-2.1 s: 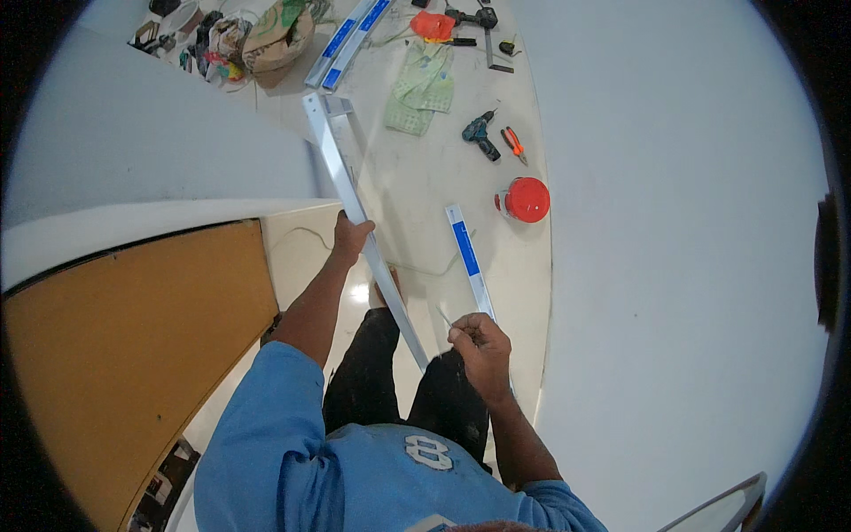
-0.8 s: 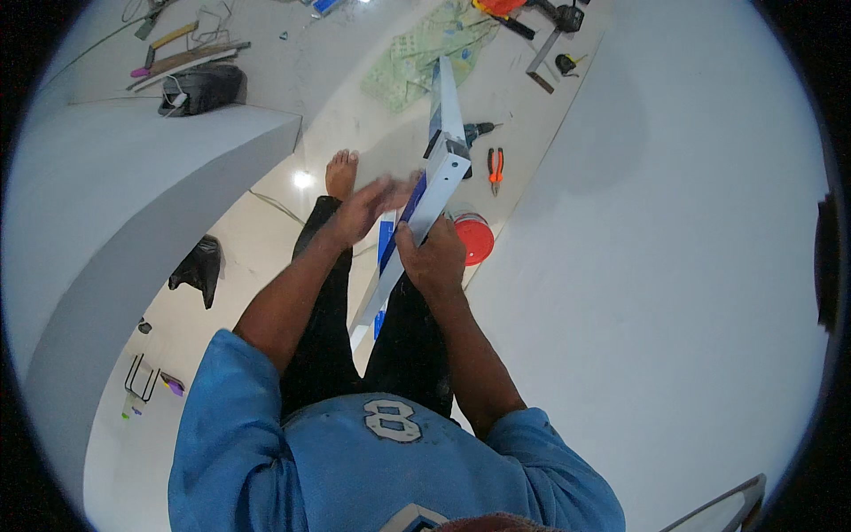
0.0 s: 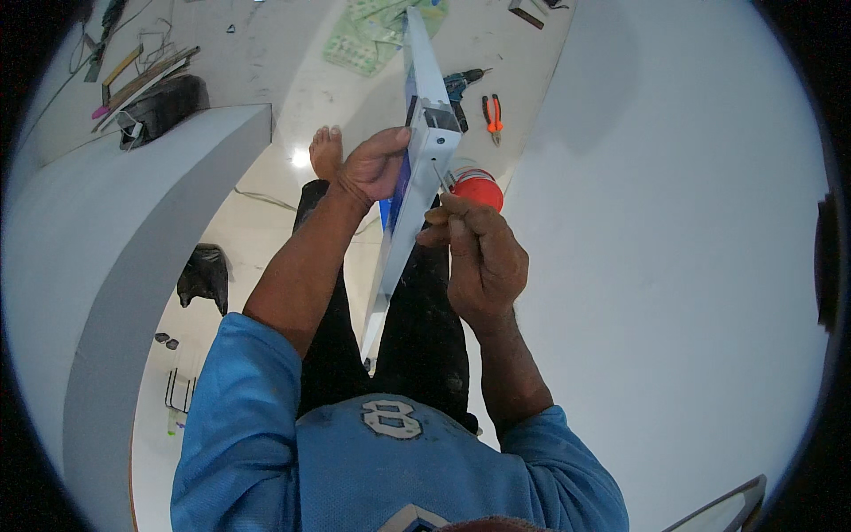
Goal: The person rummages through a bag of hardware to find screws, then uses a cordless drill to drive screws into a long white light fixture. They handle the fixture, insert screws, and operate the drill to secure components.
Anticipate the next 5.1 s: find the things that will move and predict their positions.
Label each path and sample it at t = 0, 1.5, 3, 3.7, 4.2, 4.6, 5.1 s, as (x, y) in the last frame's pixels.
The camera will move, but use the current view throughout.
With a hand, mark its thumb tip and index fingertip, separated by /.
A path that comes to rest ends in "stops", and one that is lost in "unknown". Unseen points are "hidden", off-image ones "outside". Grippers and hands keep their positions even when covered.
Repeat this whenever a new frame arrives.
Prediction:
long white L-shaped metal frame: (432, 140) (440, 149) (434, 180) (414, 169) (399, 154) (406, 157) (421, 132)
teal cordless drill: (456, 88) (456, 88) (456, 88) (456, 88) (445, 88) (442, 90) (541, 274)
long silver screw: (440, 180) (440, 172) (437, 155) (421, 152) (395, 171) (401, 169) (417, 159)
left hand: (394, 127)/(424, 131) (402, 137)/(440, 140) (404, 147)/(434, 144) (420, 96)/(430, 133) (414, 93)/(412, 138) (424, 101)/(418, 127) (430, 81)/(428, 102)
right hand: (453, 221)/(446, 200) (442, 187)/(447, 179) (433, 198)/(446, 194) (417, 202)/(439, 201) (433, 114)/(458, 100) (441, 111)/(460, 95) (500, 308)/(545, 248)

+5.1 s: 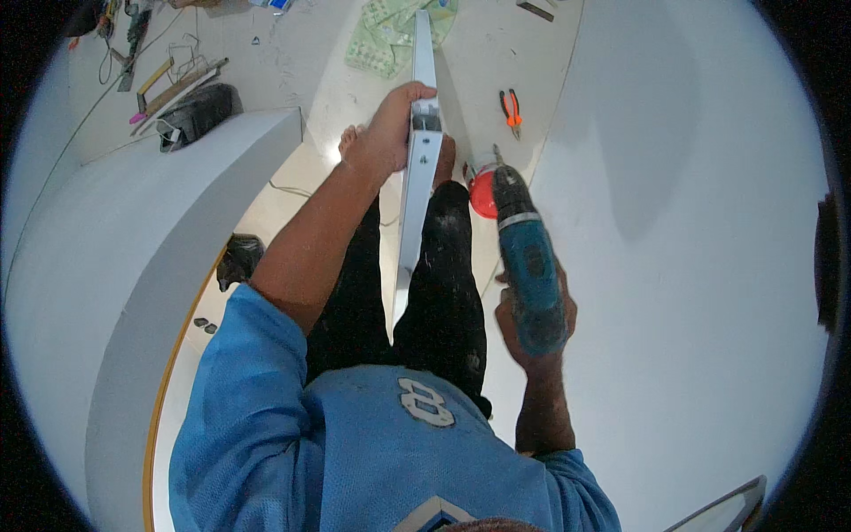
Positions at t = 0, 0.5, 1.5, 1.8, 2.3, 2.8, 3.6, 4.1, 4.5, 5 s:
teal cordless drill: (528, 266) (455, 280) (490, 272) (438, 278) (447, 280) (456, 277) (442, 273) stops
right hand: (489, 295)/(533, 241) (436, 297)/(471, 251) (452, 294)/(467, 261) (427, 299)/(465, 243) (428, 303)/(473, 248) (438, 307)/(477, 247) (436, 312)/(474, 237) (437, 309)/(472, 242) unknown

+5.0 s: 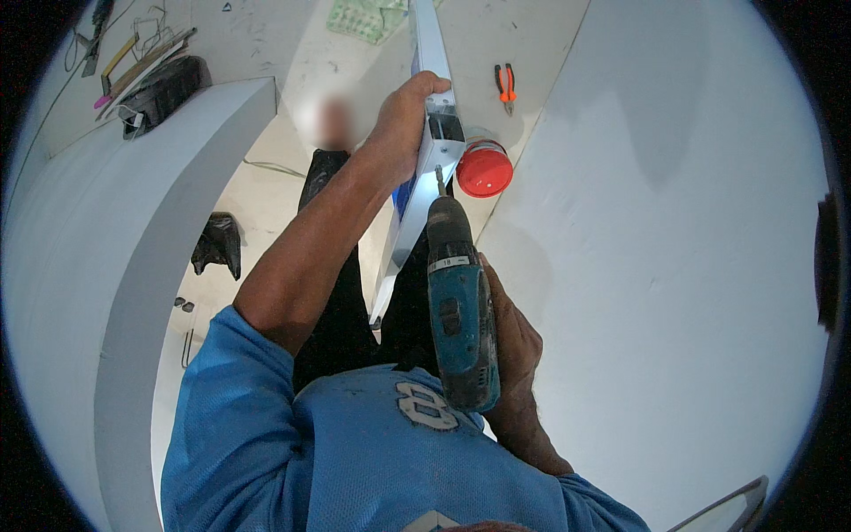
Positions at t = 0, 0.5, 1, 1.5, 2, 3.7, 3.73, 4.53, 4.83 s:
long white L-shaped metal frame: (443, 140) (443, 142) (442, 143) (442, 139) (451, 132) (364, 164) (364, 165) (417, 125) (427, 125)
teal cordless drill: (460, 306) (460, 306) (461, 306) (459, 301) (474, 294) (450, 62) (447, 61) (458, 58) (458, 58)
left hand: (454, 81)/(437, 100) (440, 79)/(445, 95) (440, 80)/(444, 96) (441, 74)/(447, 92) (452, 82)/(458, 94) (410, 210)/(372, 161) (411, 215)/(370, 161) (436, 181)/(394, 132) (446, 174)/(399, 122)
right hand: (447, 320)/(485, 257) (446, 318)/(485, 257) (447, 318)/(485, 256) (458, 312)/(486, 254) (456, 302)/(537, 254) (458, 76)/(468, 50) (456, 75)/(467, 50) (422, 196)/(419, 174) (434, 176)/(434, 162)

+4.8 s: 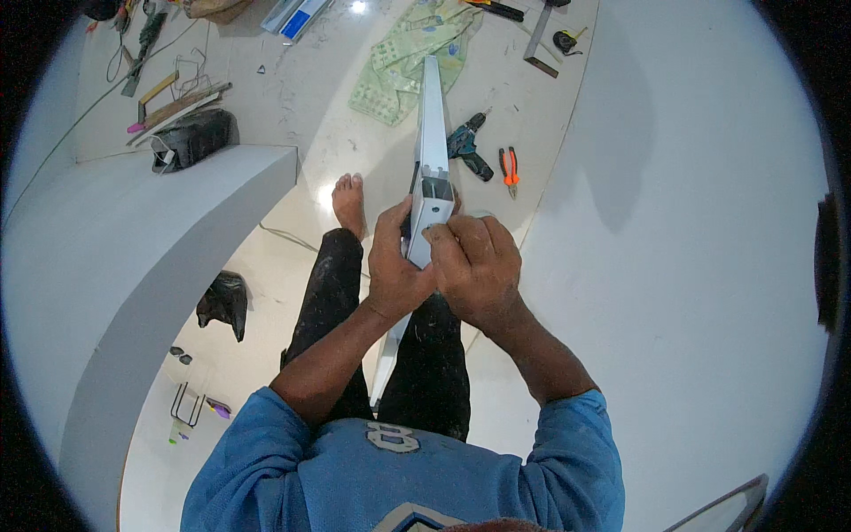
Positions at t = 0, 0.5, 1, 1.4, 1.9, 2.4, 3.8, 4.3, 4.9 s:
long white L-shaped metal frame: (433, 199) (441, 203) (424, 212) (398, 227) (394, 253) (370, 252) (337, 234) (320, 265) (312, 261)
orange plastic bag: outside outside outside outside outside (536, 28) (526, 99) stops
left hand: (450, 247)/(408, 195) (453, 250)/(413, 200) (434, 257)/(404, 209) (414, 277)/(386, 234) (411, 294)/(385, 254) (393, 296)/(367, 250) (384, 286)/(339, 246) (366, 308)/(332, 271) (366, 300)/(320, 270)
right hand: (438, 247)/(438, 232) (438, 252)/(446, 236) (428, 283)/(445, 267) (483, 54)/(487, 53) outside (542, 41)/(551, 45) (528, 104)/(526, 102) (525, 98)/(526, 99) (528, 89)/(522, 86)

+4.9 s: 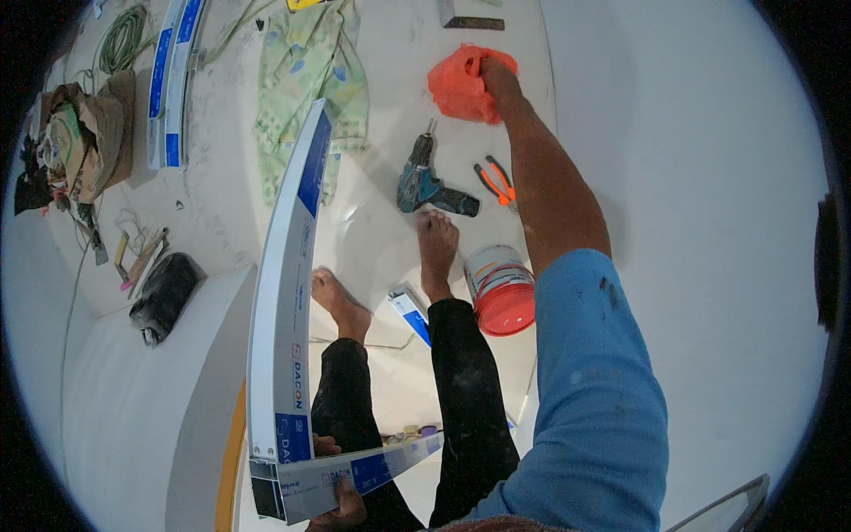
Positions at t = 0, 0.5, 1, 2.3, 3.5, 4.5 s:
long white L-shaped metal frame: (282, 446) (285, 449) (276, 440) (278, 444) (344, 396) (350, 399)
orange plastic bag: (465, 84) (462, 94) (479, 102) (474, 115) stops
long silver screw: hidden hidden hidden hidden (409, 475) (333, 500)
left hand: (345, 469)/(299, 440) (353, 469)/(300, 441) (352, 473)/(300, 439) (348, 461)/(295, 433) (387, 432)/(325, 402) (402, 449)/(323, 405)
right hand: (469, 62)/(462, 61) (474, 89)/(472, 84) (490, 90)/(483, 88) (487, 105)/(484, 102) (434, 478)/(438, 471) (347, 501)/(335, 514)

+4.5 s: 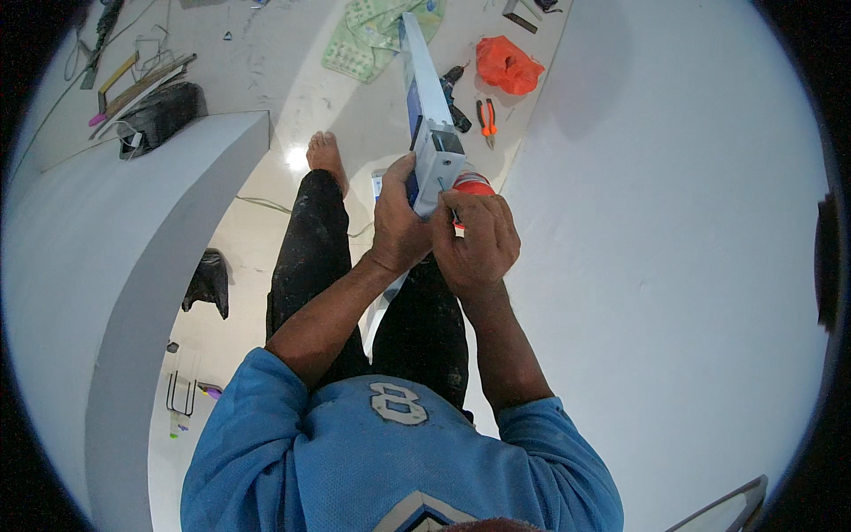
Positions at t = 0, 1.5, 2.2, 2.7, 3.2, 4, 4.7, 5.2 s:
long white L-shaped metal frame: (439, 150) (436, 158) (436, 159) (423, 173) (425, 188) (407, 198) (421, 174) (447, 136)
teal cordless drill: (452, 96) (452, 96) (452, 96) (452, 96) (452, 96) (452, 96) (449, 108) (509, 312)
long silver screw: (443, 190) (435, 191) (435, 190) (435, 190) (438, 174) (407, 217) (419, 177) (449, 166)
left hand: (453, 207)/(406, 158) (447, 209)/(404, 158) (445, 202)/(405, 153) (434, 212)/(397, 167) (437, 226)/(398, 178) (431, 226)/(407, 189) (428, 215)/(400, 171) (450, 188)/(416, 140)
right hand: (439, 208)/(448, 197) (431, 213)/(441, 200) (431, 192)/(443, 207) (431, 203)/(447, 202) (434, 208)/(452, 198) (464, 178)/(475, 175) (445, 129)/(462, 113) (478, 333)/(518, 287)

